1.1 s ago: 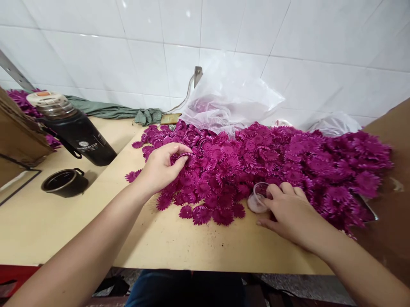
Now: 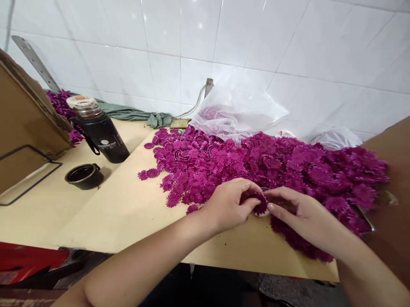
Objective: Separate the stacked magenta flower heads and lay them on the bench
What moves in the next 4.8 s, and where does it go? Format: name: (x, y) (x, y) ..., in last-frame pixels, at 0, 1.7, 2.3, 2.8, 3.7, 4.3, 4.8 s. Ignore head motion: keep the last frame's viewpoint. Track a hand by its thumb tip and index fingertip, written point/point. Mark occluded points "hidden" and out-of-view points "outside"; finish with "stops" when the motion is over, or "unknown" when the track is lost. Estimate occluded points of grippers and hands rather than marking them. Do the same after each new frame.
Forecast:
stack of magenta flower heads: (258, 203) (267, 215) (204, 203) (196, 196) (200, 183) (193, 179) (184, 180)
left hand: (255, 199)/(261, 196) (272, 228)/(266, 216) (203, 203)/(204, 205) (196, 194)/(191, 200) (201, 185)/(200, 185) (195, 179)/(184, 187) (182, 167)/(176, 186)
right hand: (267, 200)/(261, 197) (267, 218)/(266, 217) (199, 203)/(208, 198) (191, 199)/(197, 192) (198, 185)/(202, 178) (194, 184)/(197, 179) (184, 183)/(191, 186)

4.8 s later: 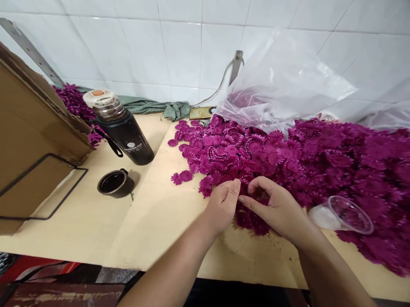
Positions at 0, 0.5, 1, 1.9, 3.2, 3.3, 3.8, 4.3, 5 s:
stack of magenta flower heads: (242, 191) (246, 194) (247, 190) (247, 194) (249, 192) (247, 196) (246, 193) (243, 184) (240, 183)
magenta flower head: hidden hidden hidden hidden (263, 170) (293, 154) hidden hidden hidden
left hand: (242, 176)/(232, 198) (247, 186)/(239, 204) (254, 192)/(242, 204) (248, 188)/(246, 199) (251, 190)/(243, 199) (252, 193)/(243, 201) (247, 189)/(244, 196) (251, 184)/(245, 190) (245, 177)/(234, 194)
right hand: (241, 193)/(249, 197) (250, 194)/(250, 197) (256, 188)/(252, 193) (280, 161)/(286, 151) (270, 165)/(268, 178) (304, 149)/(297, 163) (258, 175)/(253, 169) (247, 183)/(240, 182) (248, 180)/(243, 174)

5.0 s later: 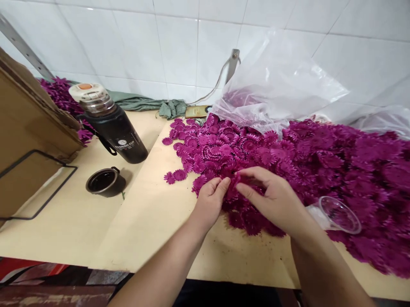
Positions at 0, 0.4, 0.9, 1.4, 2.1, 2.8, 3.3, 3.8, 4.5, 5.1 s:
stack of magenta flower heads: (231, 183) (234, 186) (240, 192) (241, 192) (232, 186) (235, 187) (232, 186) (234, 187) (232, 186) (236, 187)
left hand: (236, 177)/(225, 194) (236, 178)/(227, 196) (245, 190)/(238, 197) (243, 188)/(230, 198) (241, 186)/(226, 196) (238, 186)/(230, 194) (237, 179)/(222, 196) (236, 187)/(232, 190) (237, 179)/(224, 195) (244, 187)/(234, 192)
right hand: (240, 180)/(235, 175) (233, 189)/(228, 185) (276, 152)/(277, 150) (317, 123)/(307, 120) (238, 182)/(237, 185) (250, 176)/(246, 175) (232, 189)/(232, 193) (276, 147)/(275, 151) (230, 191)/(229, 193) (280, 147)/(279, 153)

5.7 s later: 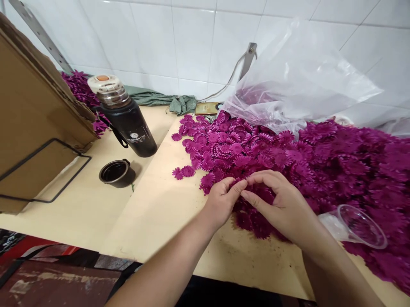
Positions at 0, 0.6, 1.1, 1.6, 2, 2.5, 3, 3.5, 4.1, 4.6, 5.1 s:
stack of magenta flower heads: (244, 186) (250, 182) (249, 188) (247, 185) (254, 194) (245, 186) (254, 189) (248, 188) (250, 184) (252, 184) (251, 193)
magenta flower head: hidden hidden hidden hidden hidden hidden (260, 173) (286, 155) hidden hidden hidden
left hand: (250, 181)/(235, 195) (253, 180)/(247, 189) (255, 185)/(246, 191) (254, 181)/(237, 195) (261, 191)/(249, 197) (254, 183)/(236, 196) (261, 189)/(250, 193) (253, 184)/(242, 196) (262, 186)/(243, 197) (260, 181)/(249, 190) (263, 189)/(254, 192)
right hand: (245, 189)/(244, 188) (260, 157)/(261, 163) (272, 168)/(271, 160) (251, 184)/(249, 186) (310, 145)/(312, 148) (248, 191)/(248, 188) (262, 172)/(261, 179) (295, 147)/(300, 148) (258, 178)/(255, 182) (263, 158)/(261, 167) (297, 156)/(301, 139)

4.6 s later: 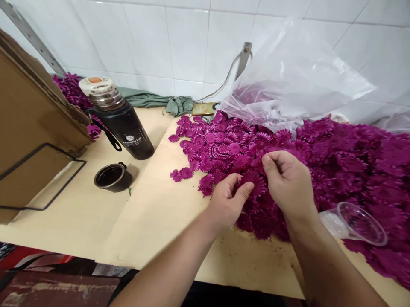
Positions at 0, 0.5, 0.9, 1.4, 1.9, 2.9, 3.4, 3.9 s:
stack of magenta flower heads: (250, 184) (250, 193) (245, 188) (253, 189) (245, 188) (243, 187) (248, 184) (249, 188)
magenta flower head: hidden hidden hidden (261, 172) (304, 140) hidden hidden hidden
left hand: (258, 181)/(247, 191) (262, 189)/(252, 192) (254, 184)/(232, 197) (262, 190)/(250, 195) (255, 185)/(245, 192) (251, 178)/(235, 196) (257, 183)/(249, 192) (259, 186)/(248, 193)
right hand: (261, 158)/(259, 167) (295, 154)/(298, 137) (243, 189)/(243, 190) (266, 169)/(263, 175) (312, 135)/(306, 143) (241, 192)/(239, 193) (279, 153)/(281, 155) (272, 180)/(268, 173)

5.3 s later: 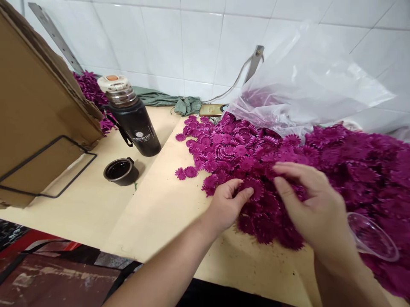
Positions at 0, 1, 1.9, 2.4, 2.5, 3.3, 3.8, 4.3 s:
stack of magenta flower heads: (252, 189) (261, 191) (254, 187) (251, 189) (254, 187) (257, 189) (253, 190) (257, 187)
left hand: (263, 188)/(253, 194) (266, 193)/(254, 201) (262, 190)/(250, 198) (258, 183)/(240, 199) (262, 188)/(244, 200) (264, 194)/(261, 189) (257, 191)/(249, 198) (267, 193)/(253, 201)
right hand: (276, 178)/(272, 170) (276, 171)/(279, 173) (262, 190)/(262, 182) (252, 194)/(249, 194) (256, 192)/(254, 192) (264, 196)/(255, 194) (258, 200)/(260, 192) (264, 194)/(261, 193)

